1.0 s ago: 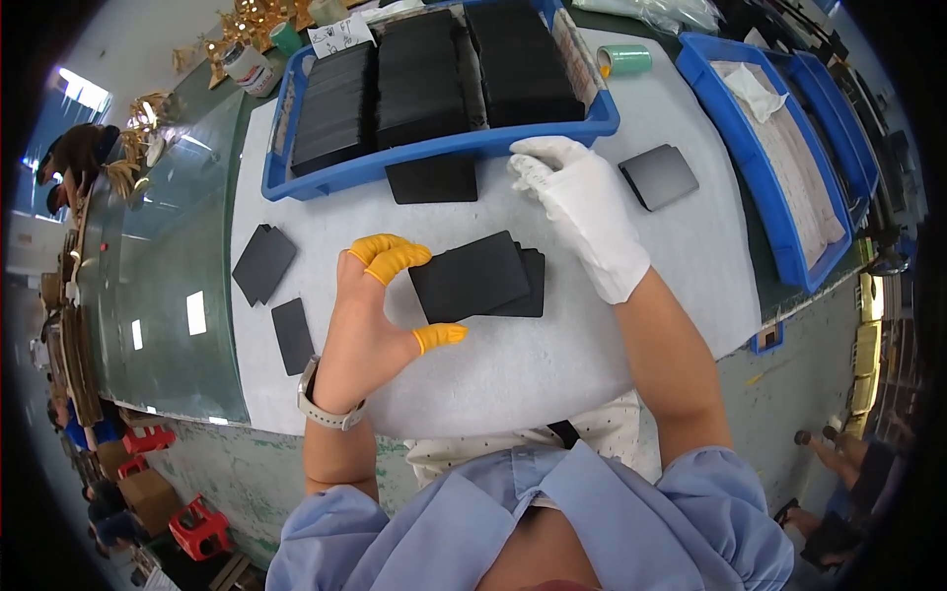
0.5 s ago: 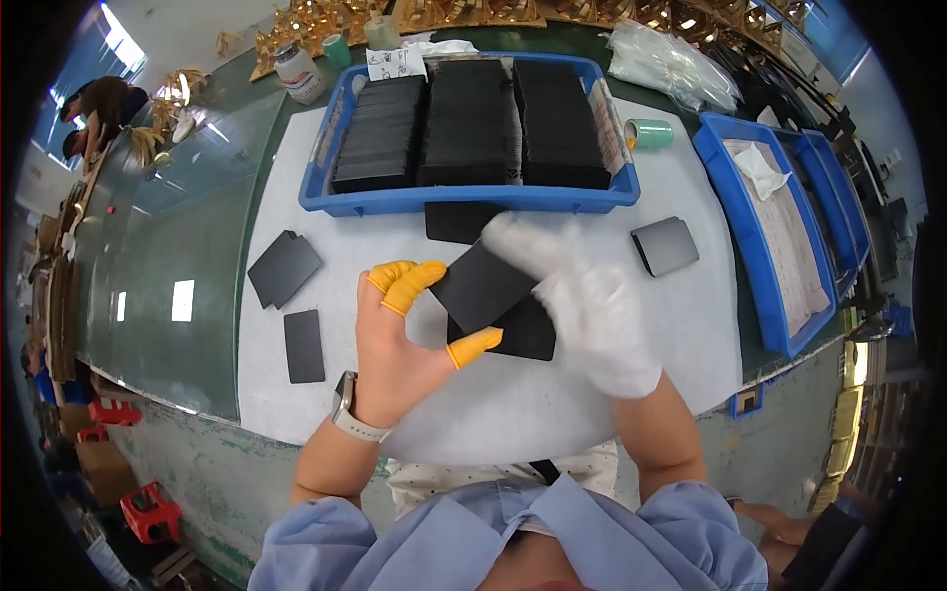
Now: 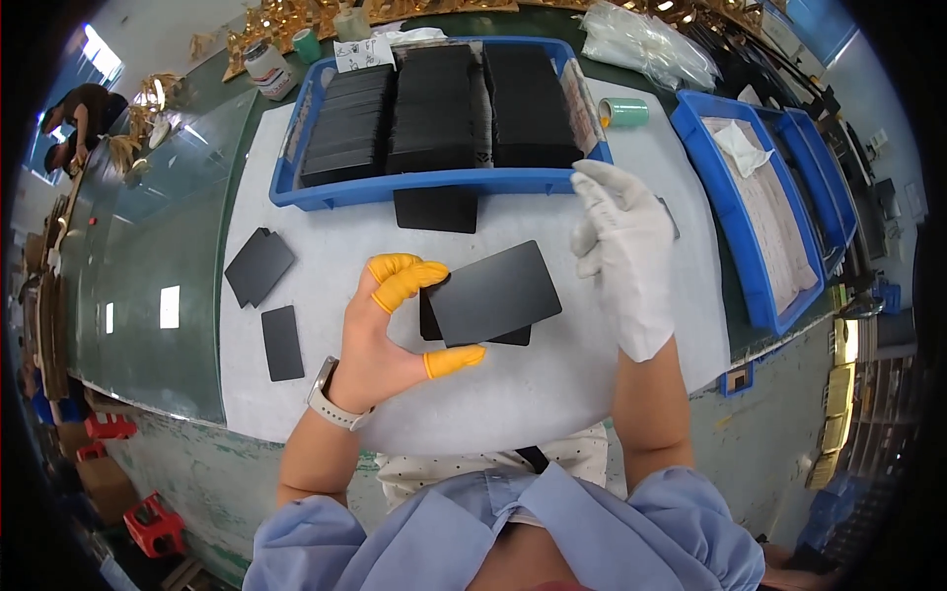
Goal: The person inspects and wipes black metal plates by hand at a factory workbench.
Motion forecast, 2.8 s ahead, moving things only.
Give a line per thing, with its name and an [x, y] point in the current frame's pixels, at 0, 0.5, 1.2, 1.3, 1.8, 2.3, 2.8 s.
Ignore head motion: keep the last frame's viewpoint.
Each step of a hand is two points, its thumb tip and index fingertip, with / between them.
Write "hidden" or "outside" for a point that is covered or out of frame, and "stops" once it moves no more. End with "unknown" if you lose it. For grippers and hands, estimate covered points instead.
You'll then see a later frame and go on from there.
black metal plate: [494, 294] [495, 240] [487, 301] [491, 307] [494, 267] [483, 281] [441, 210]
left hand: [460, 343]/[432, 271] [460, 338]/[380, 227] [476, 364]/[430, 227] [474, 369]/[433, 229] [449, 325]/[429, 243] [462, 350]/[435, 248] [432, 343]/[426, 267]
right hand: [554, 183]/[553, 173] [469, 278]/[471, 209] [563, 180]/[563, 157] [533, 202]/[536, 173] [540, 190]/[524, 196] [481, 261]/[490, 265] [473, 199]/[492, 212]

